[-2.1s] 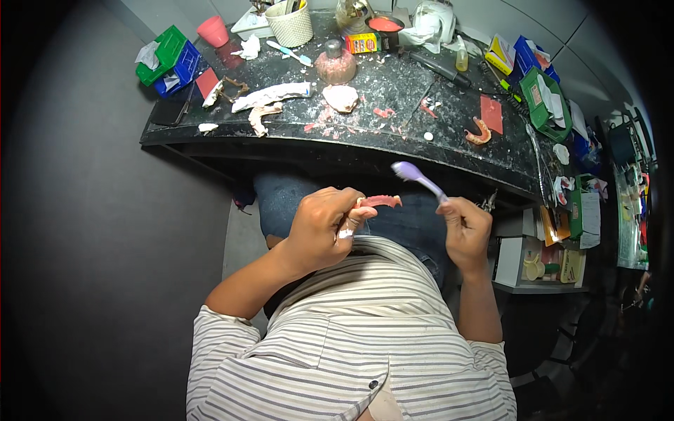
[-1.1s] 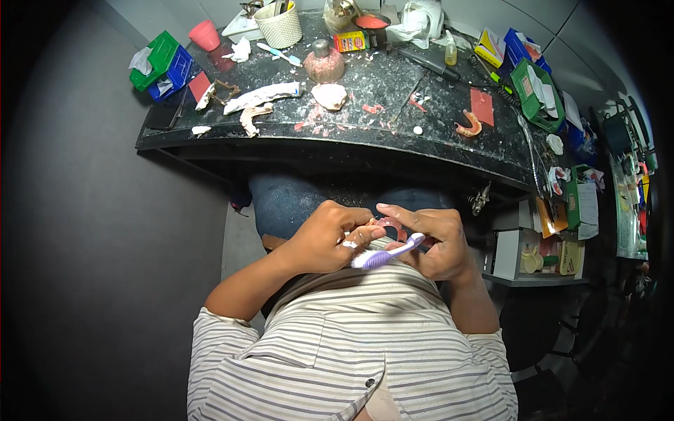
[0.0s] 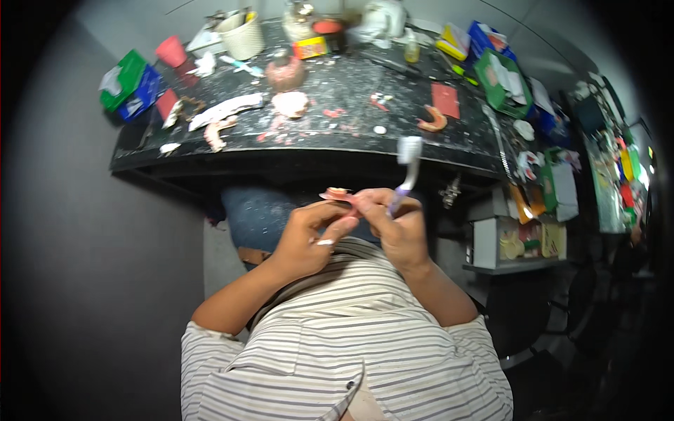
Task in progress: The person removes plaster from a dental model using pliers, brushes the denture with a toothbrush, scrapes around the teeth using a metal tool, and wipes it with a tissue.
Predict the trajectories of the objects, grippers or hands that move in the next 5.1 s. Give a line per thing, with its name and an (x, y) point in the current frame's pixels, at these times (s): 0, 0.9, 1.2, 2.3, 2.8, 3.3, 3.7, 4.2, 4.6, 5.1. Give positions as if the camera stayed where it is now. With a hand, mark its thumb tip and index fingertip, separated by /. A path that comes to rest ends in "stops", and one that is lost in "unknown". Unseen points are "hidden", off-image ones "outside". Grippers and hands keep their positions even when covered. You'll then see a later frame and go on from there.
purple and white toothbrush: (408, 184) (501, 164) (431, 193) (378, 201) (400, 190) (393, 182) (378, 182) (503, 165) (487, 162) (380, 186)
pink partial denture: (343, 199) (326, 201) (348, 205) (338, 185) (361, 235) (363, 239) (347, 219) (334, 196) (335, 198) (327, 197)
left hand: (352, 222)/(357, 213) (317, 224)/(331, 221) (317, 236)/(345, 219) (319, 225)/(339, 201) (318, 265)/(350, 252) (334, 261)/(358, 251) (347, 233)/(349, 226) (331, 207)/(332, 206) (320, 196)/(334, 199) (318, 196)/(326, 202)
right hand: (367, 201)/(361, 199) (511, 174)/(507, 183) (454, 205)/(455, 204) (405, 209)/(406, 211) (382, 220)/(378, 224) (372, 217)/(364, 227) (355, 208)/(349, 215) (504, 168)/(505, 185) (485, 176)/(484, 183) (384, 202)/(395, 199)

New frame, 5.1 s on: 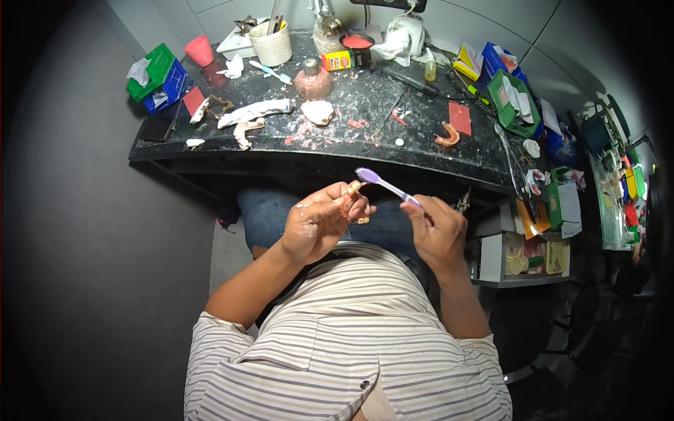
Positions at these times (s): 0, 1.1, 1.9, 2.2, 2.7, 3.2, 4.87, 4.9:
purple and white toothbrush: (399, 194) (399, 215) (389, 206) (387, 213) (393, 213) (485, 146) stops
pink partial denture: (351, 200) (363, 209) (353, 198) (348, 195) (332, 191) (336, 197) (392, 220) (391, 219)
arch-shaped plaster dental model: (242, 131) (242, 131) (242, 131) (242, 131) (242, 131) (242, 131) (262, 137) (269, 147)
left hand: (342, 198)/(350, 204) (352, 214)/(360, 218) (344, 193)/(361, 190) (340, 190)/(357, 180) (325, 186)/(343, 172) (327, 193)/(344, 181) (280, 162)/(253, 130) (292, 179)/(262, 148)
right hand: (402, 208)/(412, 207) (412, 222)/(417, 217) (396, 216)/(412, 209) (396, 221)/(412, 215) (406, 217)/(421, 212) (485, 152)/(489, 161) (405, 214)/(403, 207) (407, 214)/(404, 208)

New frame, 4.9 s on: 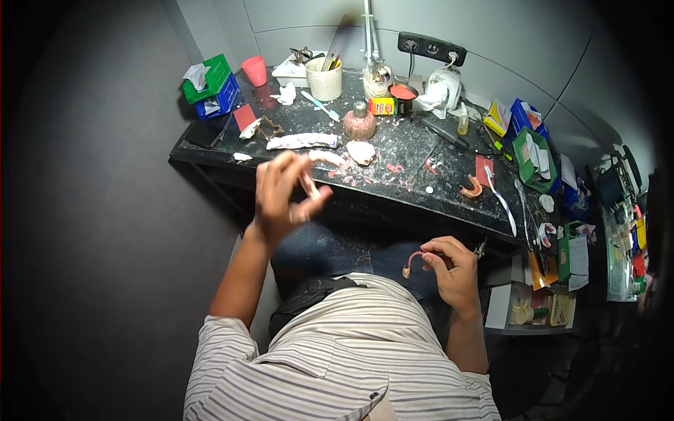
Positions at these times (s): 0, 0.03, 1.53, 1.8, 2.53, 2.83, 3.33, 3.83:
pink partial denture: (413, 258) (413, 257) (375, 233) (376, 232) (373, 234) (374, 235) (374, 238) (350, 211)
arch-shaped plaster dental model: (314, 165) (324, 176) (366, 232) (369, 231) (367, 230) (367, 231) (368, 234) (348, 207)
left hand: (322, 190)/(305, 157) (333, 207)/(314, 175) (355, 214)/(387, 220) (362, 224)/(387, 222) (371, 246)/(387, 221) (372, 248)/(388, 223) (369, 252)/(384, 227) (330, 205)/(358, 196)
right hand: (426, 253)/(424, 247) (427, 253)/(425, 248) (390, 233)/(391, 227) (387, 235)/(390, 230) (386, 240)/(390, 235) (386, 241)/(389, 237) (385, 245)/(388, 239) (431, 119)/(431, 99)

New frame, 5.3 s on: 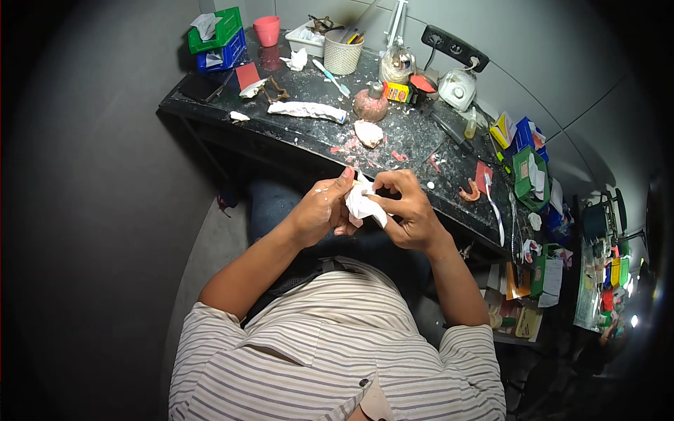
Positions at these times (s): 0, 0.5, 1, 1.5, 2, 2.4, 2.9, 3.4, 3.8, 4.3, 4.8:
pink partial denture: hidden (347, 197) (364, 228) (356, 216) (355, 215) (352, 217) (361, 124) (400, 32) (395, 20) (389, 34) (381, 52)
arch-shaped plaster dental model: (353, 187) (344, 202) (360, 233) (353, 221) (352, 219) (350, 222) (360, 129) (404, 37) (401, 28) (394, 38) (383, 55)
large white tissue: (365, 204) (386, 198) (393, 233) (360, 234) (359, 232) (359, 242) (424, 196) (446, 78) (417, 33) (419, 40) (396, 37)
left hand: (345, 168)/(371, 198) (328, 163)/(364, 180) (357, 195)/(382, 217) (355, 192)/(373, 211) (352, 195)/(369, 201) (343, 188)/(366, 197) (332, 101)/(357, 108) (390, 23)/(396, 17) (374, 12)/(393, 13) (387, 44)/(390, 28) (373, 44)/(398, 47)
right hand: (378, 220)/(365, 206) (401, 200)/(395, 203) (392, 218)/(396, 216) (366, 246)/(358, 233) (367, 247)/(355, 230) (365, 249)/(353, 236) (435, 185)/(431, 171) (456, 77)/(450, 66) (430, 32)/(425, 22) (430, 42)/(425, 32) (416, 63)/(395, 48)

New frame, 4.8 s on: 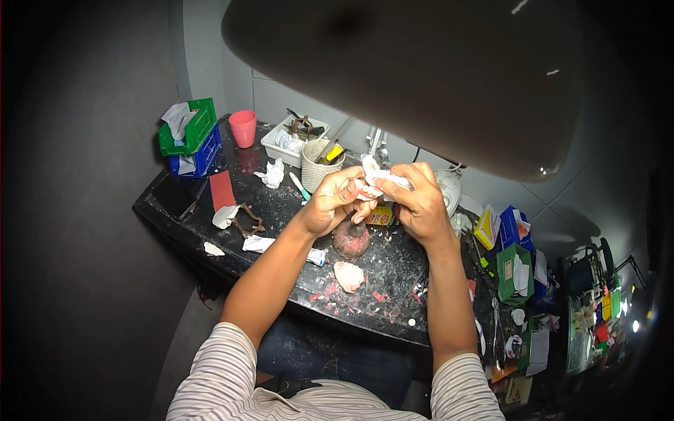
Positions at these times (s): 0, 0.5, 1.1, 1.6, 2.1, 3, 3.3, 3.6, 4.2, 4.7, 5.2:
large white tissue: (383, 178) (383, 184) (380, 184) (378, 182) (386, 195) (386, 200) (387, 198) (385, 195) (389, 197) (390, 197) (409, 199)
left hand: (356, 186)/(382, 173) (347, 176)/(376, 182) (359, 174)/(369, 198) (366, 182)/(367, 199) (376, 198)/(377, 195) (382, 213)/(382, 199) (383, 206)/(378, 203) (381, 200)/(378, 198) (383, 209)/(381, 201) (383, 206)/(381, 201) (351, 179)/(368, 186)
right hand: (402, 194)/(380, 180) (399, 198)/(377, 183) (390, 203)/(373, 182) (389, 200)/(376, 178) (387, 186)/(385, 175) (379, 191)/(382, 181) (379, 186)/(382, 183) (379, 189)/(377, 181) (377, 190)/(378, 186) (377, 187)/(378, 191) (400, 182)/(399, 188)

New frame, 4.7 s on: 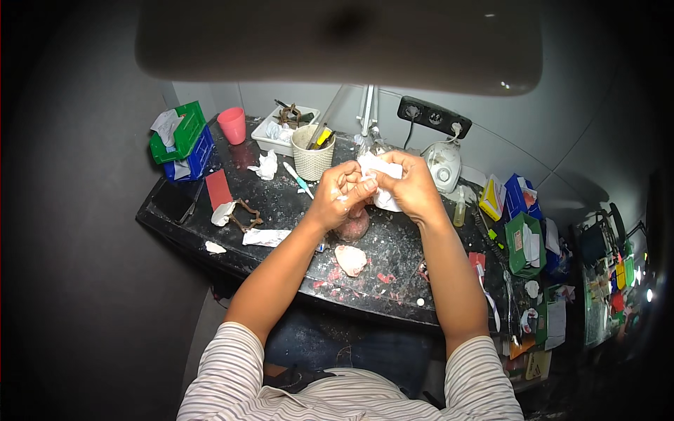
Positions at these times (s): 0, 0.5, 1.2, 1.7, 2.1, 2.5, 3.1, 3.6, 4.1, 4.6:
pink partial denture: hidden (353, 162) hidden hidden hidden hidden hidden (350, 147) hidden hidden
large white tissue: (382, 176) (403, 175) (366, 164) (370, 171) (373, 170) (369, 169) (371, 167) (406, 155) (374, 166) (367, 176)
left hand: (375, 185)/(373, 180) (337, 162)/(358, 167) (336, 153)/(369, 165) (343, 159)/(369, 159) (340, 162)/(365, 161) (335, 156)/(364, 159) (332, 154)/(362, 159) (315, 145)/(367, 148) (328, 161)/(371, 159) (330, 160)/(369, 169)
right hand: (367, 167)/(370, 170) (391, 159)/(392, 165) (372, 156)/(371, 145) (362, 171)/(363, 158) (362, 170)/(365, 158) (361, 169)/(368, 153) (364, 166)/(370, 151) (407, 141)/(407, 131) (377, 161)/(376, 148) (365, 174)/(367, 160)

